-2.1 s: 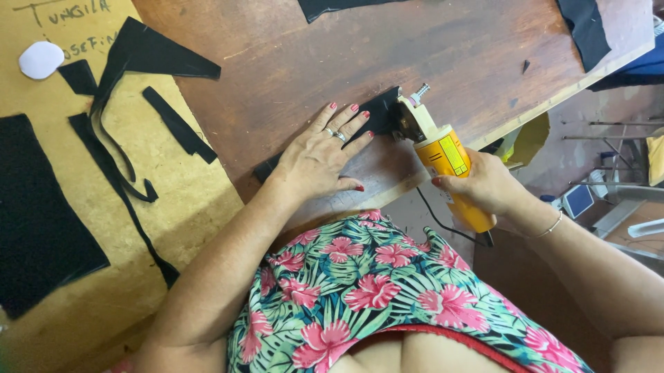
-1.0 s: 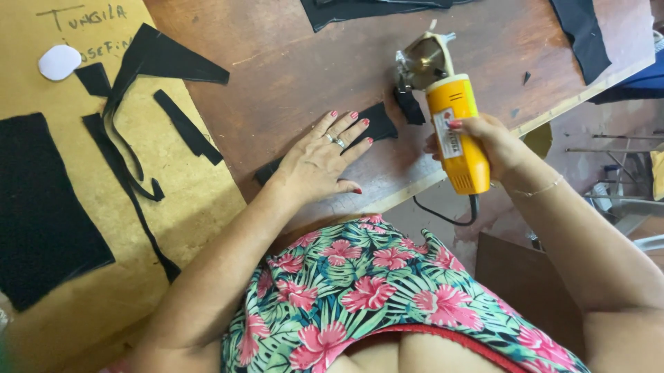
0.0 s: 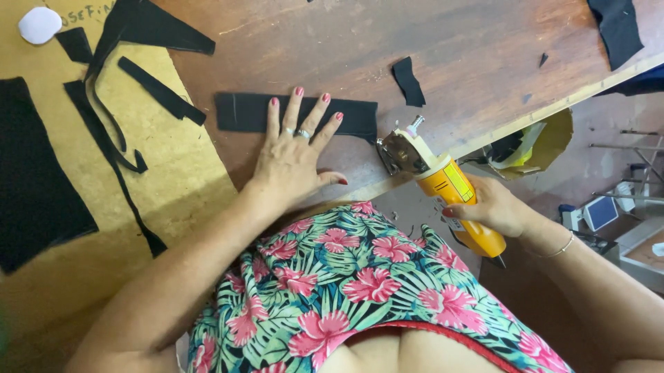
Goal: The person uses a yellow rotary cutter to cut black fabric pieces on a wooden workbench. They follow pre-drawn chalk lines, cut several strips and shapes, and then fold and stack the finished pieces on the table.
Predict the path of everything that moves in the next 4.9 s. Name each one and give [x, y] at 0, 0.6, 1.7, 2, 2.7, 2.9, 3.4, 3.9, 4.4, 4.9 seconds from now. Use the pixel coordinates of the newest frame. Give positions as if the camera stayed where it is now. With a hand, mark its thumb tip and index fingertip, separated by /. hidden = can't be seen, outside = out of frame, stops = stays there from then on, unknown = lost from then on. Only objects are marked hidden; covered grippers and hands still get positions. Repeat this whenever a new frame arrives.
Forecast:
yellow electric rotary cutter: [446, 186] [434, 189] [434, 189] [435, 185] [428, 180] [427, 179] [421, 174] [415, 170] [408, 165] [436, 188]
short black fabric strip: [293, 114] [319, 82] [320, 85] [319, 85] [318, 86] [319, 86] [317, 86] [314, 85] [309, 84] [276, 53]
left hand: [345, 182]/[339, 115] [322, 116]/[328, 91] [320, 111]/[327, 92] [319, 110]/[326, 92] [319, 109]/[327, 93] [320, 110]/[327, 92] [321, 110]/[327, 94] [326, 115]/[327, 94] [322, 114]/[322, 95] [312, 99]/[276, 50]
right hand: [439, 214]/[444, 202] [430, 214]/[436, 196] [436, 226]/[433, 195] [434, 221]/[441, 193] [427, 215]/[435, 186] [425, 214]/[434, 186] [419, 212]/[429, 183] [413, 210]/[422, 177] [407, 206]/[415, 172] [437, 227]/[444, 203]

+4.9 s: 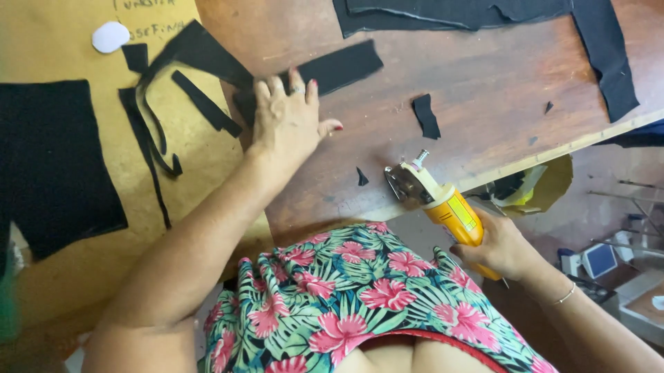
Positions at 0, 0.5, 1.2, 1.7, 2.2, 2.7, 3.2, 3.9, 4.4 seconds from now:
yellow electric rotary cutter: [450, 213] [446, 206] [456, 192] [442, 173] [435, 159] [431, 154] [428, 146] [419, 110] [494, 117]
short black fabric strip: [313, 79] [306, 88] [309, 118] [309, 119] [311, 110] stops
left hand: [341, 122]/[313, 77] [291, 114]/[287, 109] [342, 141]/[351, 135] [357, 111]/[362, 105] [365, 112]/[369, 106] [364, 112]/[368, 105] [365, 112]/[367, 106] [364, 110]/[368, 107] [352, 105]/[362, 109]
right hand: [450, 251]/[457, 229] [443, 244]/[450, 220] [449, 231]/[460, 213] [430, 208]/[444, 189] [423, 197]/[439, 180] [417, 190]/[436, 174] [415, 183]/[434, 170] [406, 147]/[424, 133] [492, 154]/[478, 132]

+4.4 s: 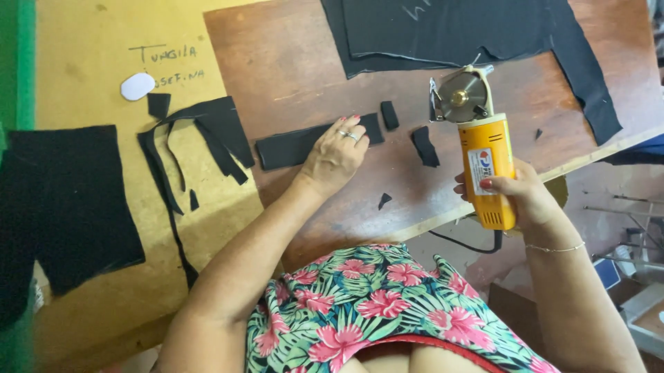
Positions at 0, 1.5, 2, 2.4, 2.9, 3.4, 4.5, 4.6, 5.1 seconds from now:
yellow electric rotary cutter: [483, 150] [474, 115] [489, 120] [486, 130] stops
short black fabric strip: [313, 142] [326, 142] [326, 142] [326, 142] [326, 142] [326, 142] [307, 192] [295, 202] [293, 217]
short black fabric strip: [19, 233] [19, 233] [19, 233] [19, 233] [19, 233] [19, 233] outside outside outside
bunch of black fabric scraps: [192, 130] [192, 130] [192, 130] [194, 141] [183, 205] [197, 228] hidden hidden [41, 313]
left hand: [354, 138]/[363, 141] [386, 208]/[385, 185] [241, 206]/[246, 203] [230, 200]/[188, 184] [221, 216]/[201, 214] [212, 229]/[192, 199] outside outside outside/[11, 240]
right hand: [484, 183]/[471, 161] [477, 146]/[506, 100] [459, 148]/[476, 111] [226, 142]/[207, 98] [158, 118]/[162, 100] [191, 230]/[204, 233] [305, 176]/[301, 161] [295, 188]/[291, 167] [287, 206]/[283, 178]

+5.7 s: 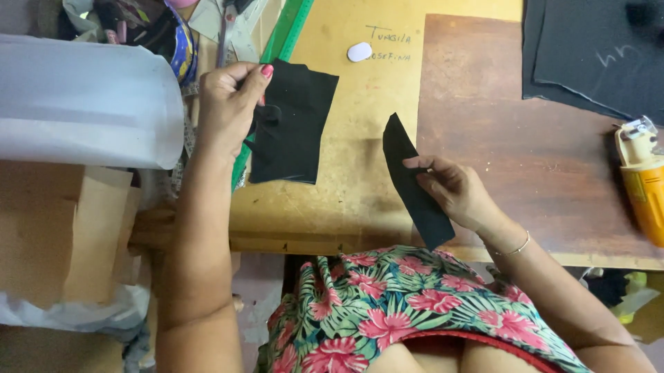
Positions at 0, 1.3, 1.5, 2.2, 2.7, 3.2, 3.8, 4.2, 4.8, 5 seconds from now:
short black fabric strip: [413, 184] [389, 186] [344, 146] [307, 110] stops
short black fabric strip: [278, 104] [283, 96] [290, 111] stops
bunch of black fabric scraps: [252, 140] [251, 173] [251, 186] [356, 202] [519, 298] outside outside outside outside outside
left hand: [269, 65]/[264, 97] [271, 136]/[260, 109] [270, 142]/[259, 114] [367, 181]/[374, 175] outside [628, 366]/outside outside outside outside outside
right hand: [421, 176]/[408, 167] [392, 190]/[376, 157] [356, 159]/[346, 116] unknown

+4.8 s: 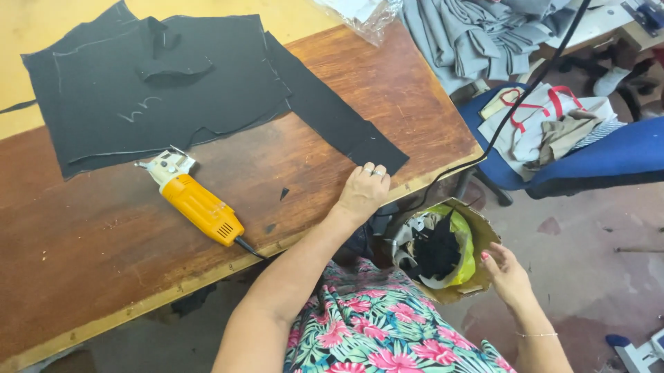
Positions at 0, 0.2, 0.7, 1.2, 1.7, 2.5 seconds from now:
long wide black fabric strip: [330, 112] [290, 98] [236, 133] [190, 173] [92, 141] [193, 191]
left hand: [380, 177]/[381, 184] [343, 157]/[345, 157] [265, 215]/[268, 217] outside/[13, 299] outside [38, 203]/[42, 195]
right hand: [482, 256]/[490, 245] [436, 245]/[433, 237] [290, 146]/[257, 172] [287, 92]/[282, 91] [234, 76]/[245, 54] [313, 175]/[324, 158]

